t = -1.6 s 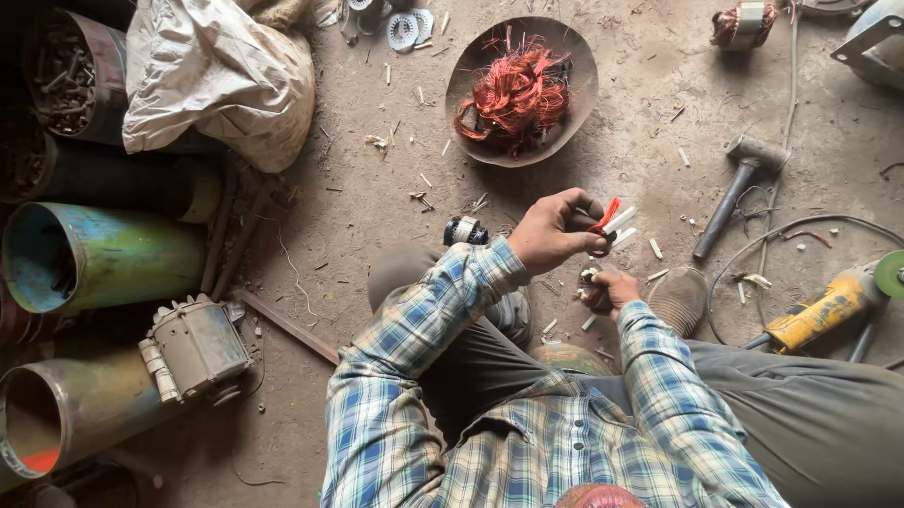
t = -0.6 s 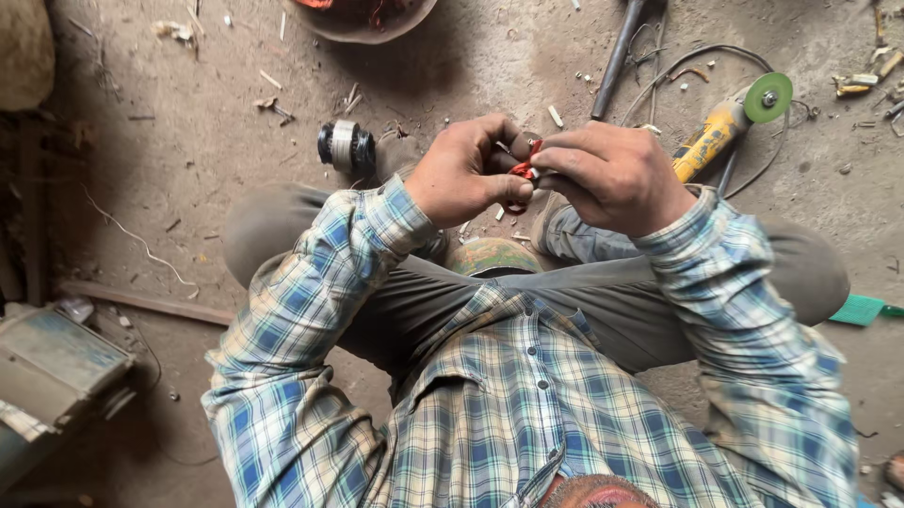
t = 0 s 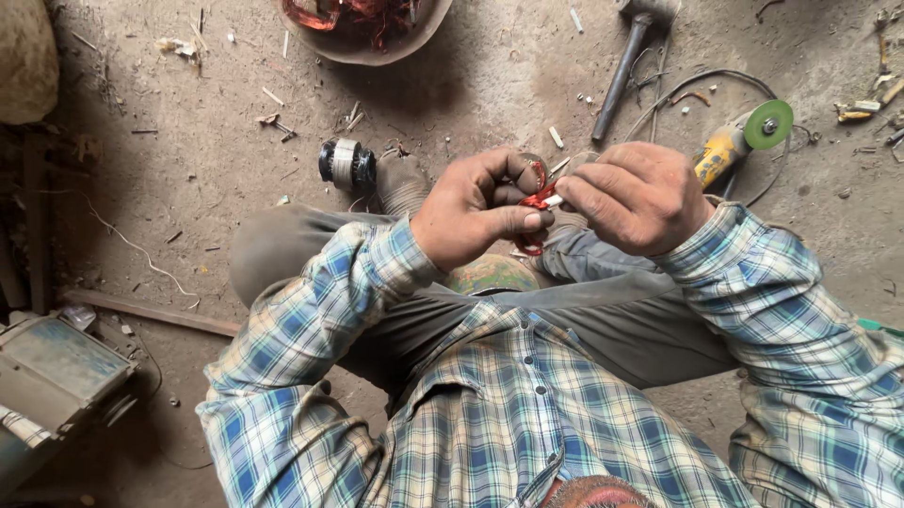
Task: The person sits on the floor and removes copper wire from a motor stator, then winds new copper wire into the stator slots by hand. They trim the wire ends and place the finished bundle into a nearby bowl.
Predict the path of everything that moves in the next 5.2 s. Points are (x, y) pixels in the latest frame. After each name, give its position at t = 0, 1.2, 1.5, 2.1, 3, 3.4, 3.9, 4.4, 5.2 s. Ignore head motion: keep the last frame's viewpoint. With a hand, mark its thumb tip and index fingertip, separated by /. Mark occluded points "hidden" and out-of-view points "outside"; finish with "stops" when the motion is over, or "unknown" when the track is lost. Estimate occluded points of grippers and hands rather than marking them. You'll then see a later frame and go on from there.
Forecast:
bundle of copper wire: (537, 202) (536, 192) (533, 187) (542, 193) (522, 173) (520, 168) (511, 158) (527, 184) (536, 163)
left hand: (535, 216)/(533, 193) (538, 220)/(521, 188) (538, 222)/(525, 181) (536, 225)/(520, 201) (518, 190)/(493, 174) (509, 176)/(484, 164) (507, 158)/(483, 148) (522, 192)/(506, 179) (524, 181)/(508, 176)
right hand: (576, 191)/(565, 178) (567, 200)/(567, 186) (542, 205)/(542, 187) (570, 152)/(577, 160) (578, 186)/(573, 185) (587, 167)/(589, 165) (520, 201)/(528, 169) (558, 208)/(546, 203) (550, 202)/(544, 175)

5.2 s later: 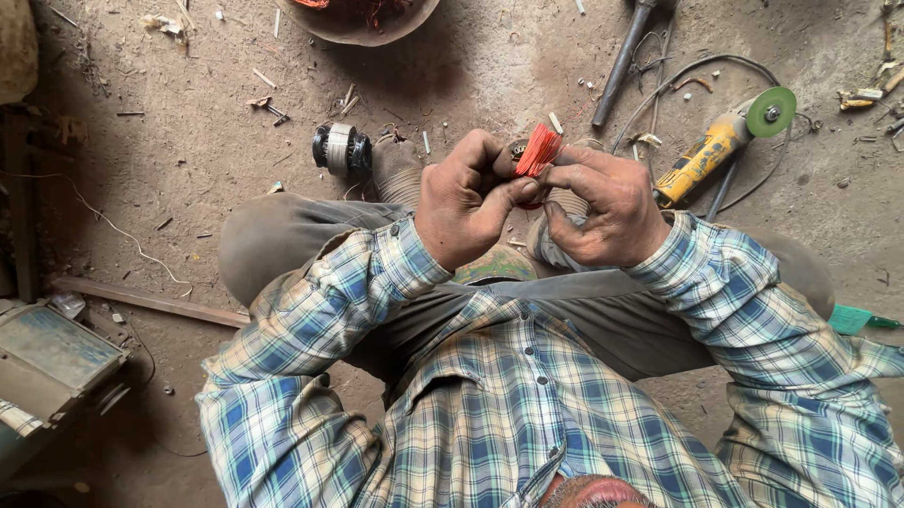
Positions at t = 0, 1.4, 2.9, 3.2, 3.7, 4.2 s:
bundle of copper wire: (535, 161) (537, 174) (522, 159) (517, 148) stops
left hand: (524, 179)/(507, 174) (517, 175)/(490, 176) (496, 137)/(477, 143) (483, 122)/(470, 128) stops
right hand: (549, 201)/(543, 173) (639, 134)/(635, 125) (567, 163)/(559, 152) (557, 162)/(587, 128) (559, 151)/(581, 147) (553, 155)/(570, 153)

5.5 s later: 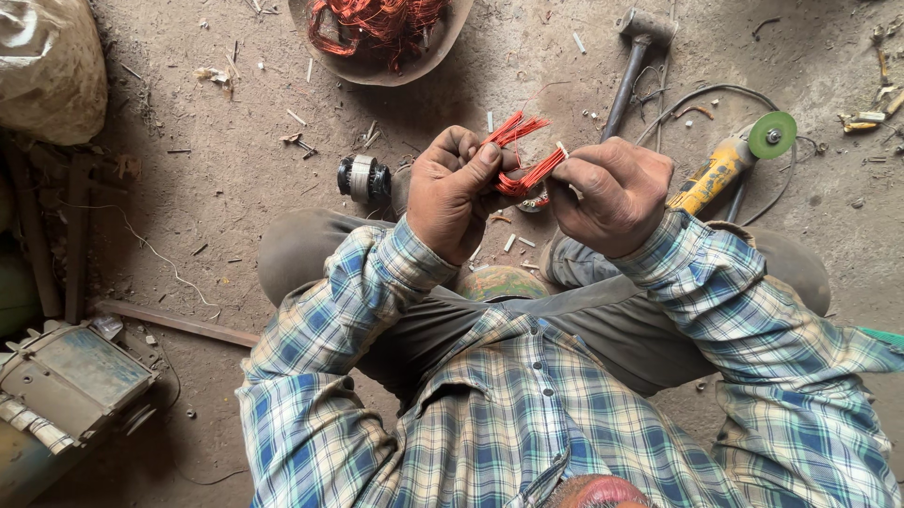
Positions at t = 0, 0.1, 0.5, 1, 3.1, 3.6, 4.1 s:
right hand: (550, 171)/(561, 164) (552, 172)/(561, 165) (545, 172)/(554, 163) (550, 178)/(550, 170) (540, 171)/(524, 135) (584, 65)/(577, 49) (655, 10)/outside

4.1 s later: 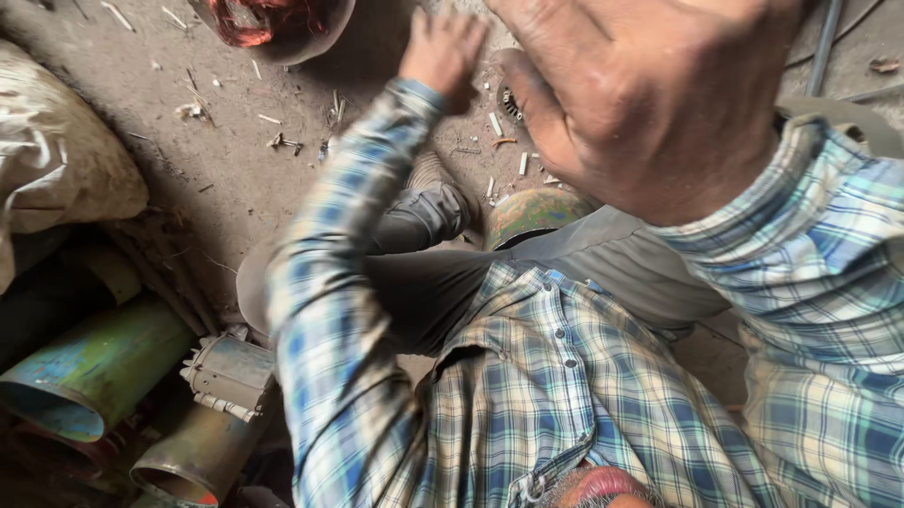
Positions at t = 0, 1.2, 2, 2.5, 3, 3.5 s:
right hand: (553, 60)/outside (577, 79)/(586, 26) (558, 84)/(548, 27) (515, 95)/(507, 44) (509, 90)/(493, 50) (515, 102)/(505, 59)

